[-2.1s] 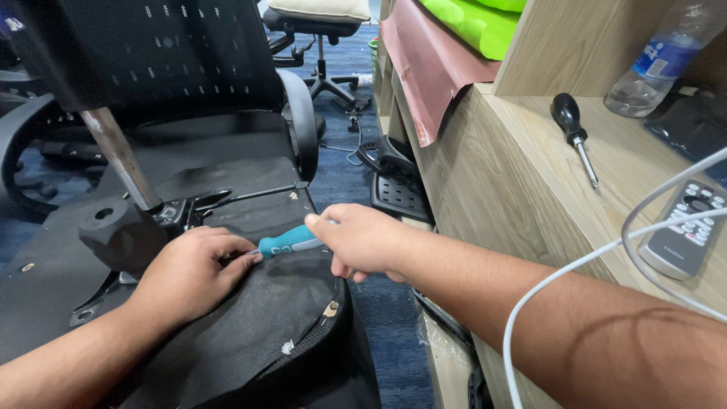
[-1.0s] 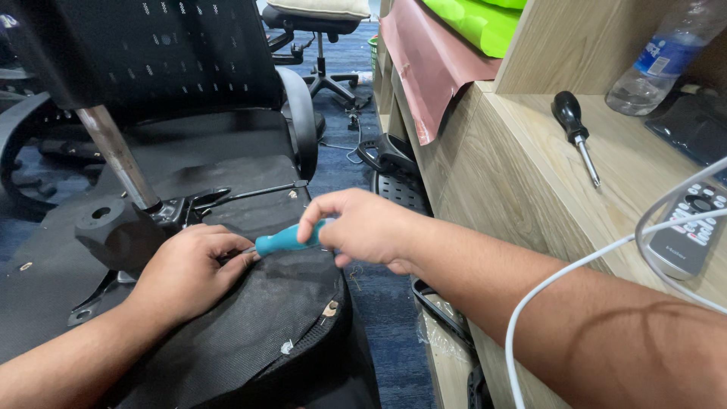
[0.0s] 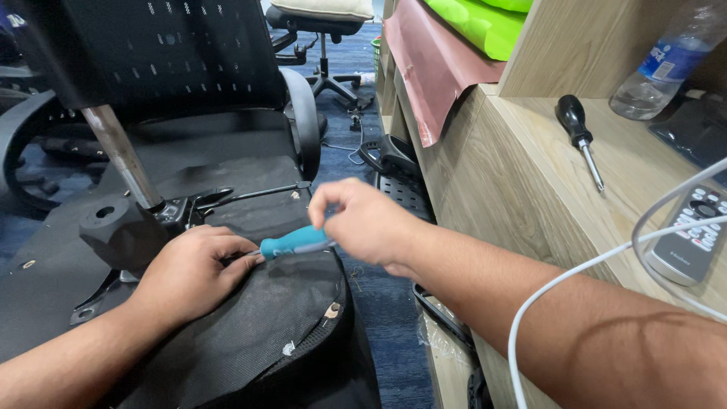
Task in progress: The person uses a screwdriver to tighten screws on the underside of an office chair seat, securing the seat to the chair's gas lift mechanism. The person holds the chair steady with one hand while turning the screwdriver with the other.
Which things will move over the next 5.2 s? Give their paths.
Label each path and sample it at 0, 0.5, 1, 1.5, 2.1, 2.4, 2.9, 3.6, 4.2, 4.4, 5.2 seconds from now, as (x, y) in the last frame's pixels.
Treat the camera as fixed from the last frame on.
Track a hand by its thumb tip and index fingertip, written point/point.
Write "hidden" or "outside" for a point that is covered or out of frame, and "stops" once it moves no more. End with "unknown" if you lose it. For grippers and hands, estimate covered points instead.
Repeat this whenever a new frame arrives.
right hand: (318, 227)/(308, 225) (315, 223)/(303, 223) (310, 234)/(290, 226) (313, 217)/(307, 217) (310, 230)/(314, 231) (313, 226)/(298, 223) (312, 223)/(298, 214) (318, 239)/(312, 240) (316, 212)/(302, 188) (322, 227)/(323, 240) (317, 227)/(321, 231)

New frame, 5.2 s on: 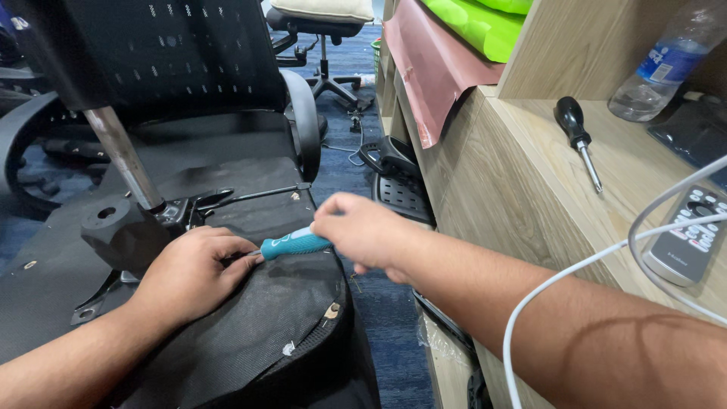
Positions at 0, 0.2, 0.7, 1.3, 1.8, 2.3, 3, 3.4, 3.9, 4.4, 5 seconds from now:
right hand: (317, 228)/(321, 231) (317, 248)/(311, 235) (316, 245)/(300, 243) (313, 220)/(299, 220) (312, 221)/(303, 214) (304, 227)/(302, 222) (316, 237)/(315, 249) (325, 244)/(322, 245) (317, 239)/(325, 257) (320, 239)/(325, 254) (326, 255)/(302, 245)

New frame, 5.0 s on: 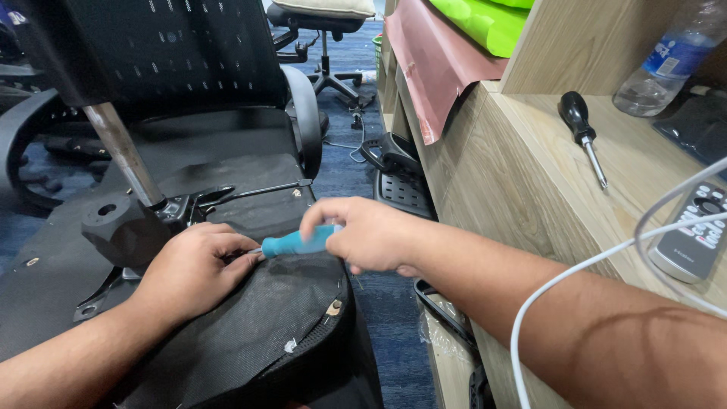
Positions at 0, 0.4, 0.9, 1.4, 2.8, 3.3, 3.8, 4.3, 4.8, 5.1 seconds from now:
right hand: (326, 251)/(302, 241) (320, 243)/(324, 249) (319, 255)/(298, 237) (313, 241)/(287, 216) (312, 217)/(302, 221) (317, 222)/(303, 223) (313, 219)/(302, 220) (309, 214)/(297, 214) (309, 221)/(298, 207) (324, 243)/(300, 241)

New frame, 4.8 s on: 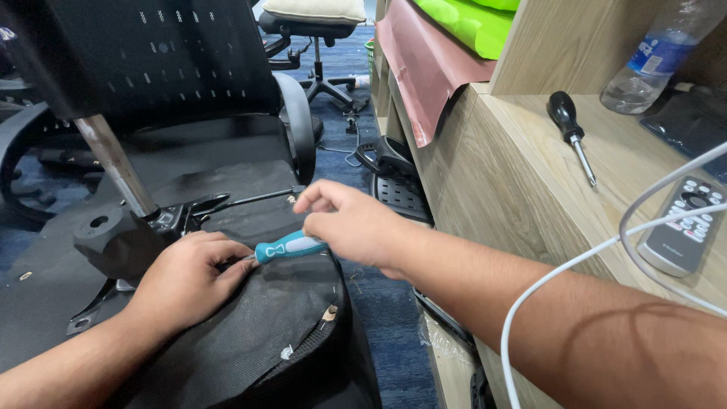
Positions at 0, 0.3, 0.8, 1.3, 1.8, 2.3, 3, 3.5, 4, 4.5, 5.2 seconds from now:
right hand: (302, 226)/(291, 213) (318, 248)/(294, 246) (301, 239)/(281, 232) (310, 237)/(294, 237) (308, 242)/(289, 240) (307, 237)/(285, 231) (306, 238)/(308, 246) (313, 241)/(314, 253) (308, 254)/(291, 247) (312, 254)/(287, 253) (311, 233)/(314, 240)

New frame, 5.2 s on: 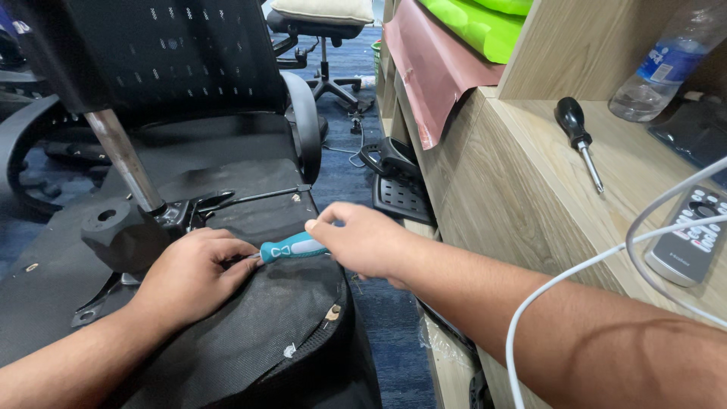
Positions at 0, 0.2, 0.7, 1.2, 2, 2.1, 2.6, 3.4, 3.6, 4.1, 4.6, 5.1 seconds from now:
right hand: (316, 233)/(318, 241) (313, 256)/(300, 243) (314, 259)/(297, 247) (316, 256)/(301, 263) (313, 236)/(316, 237) (319, 244)/(320, 253) (315, 258)/(303, 247) (314, 239)/(310, 244) (309, 257)/(286, 240) (306, 230)/(298, 197) (311, 220)/(304, 201) (317, 225)/(318, 209)

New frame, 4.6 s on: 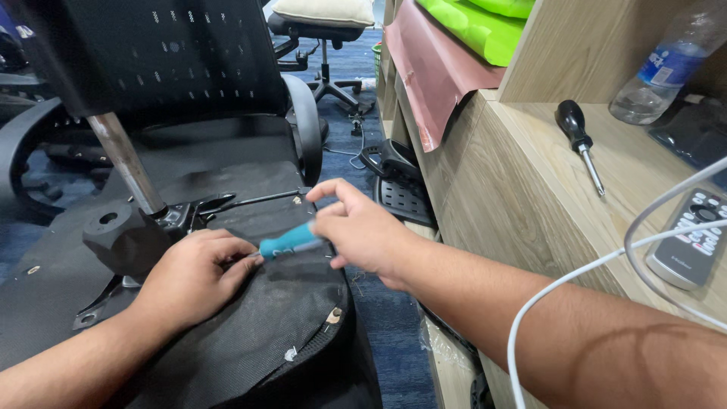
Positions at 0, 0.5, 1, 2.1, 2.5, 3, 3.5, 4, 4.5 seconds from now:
right hand: (312, 221)/(305, 202) (318, 226)/(319, 210) (322, 230)/(320, 233) (317, 233)/(320, 251) (315, 230)/(321, 240) (316, 234)/(321, 241) (316, 239)/(319, 240) (318, 236)/(322, 237) (318, 222)/(315, 228)

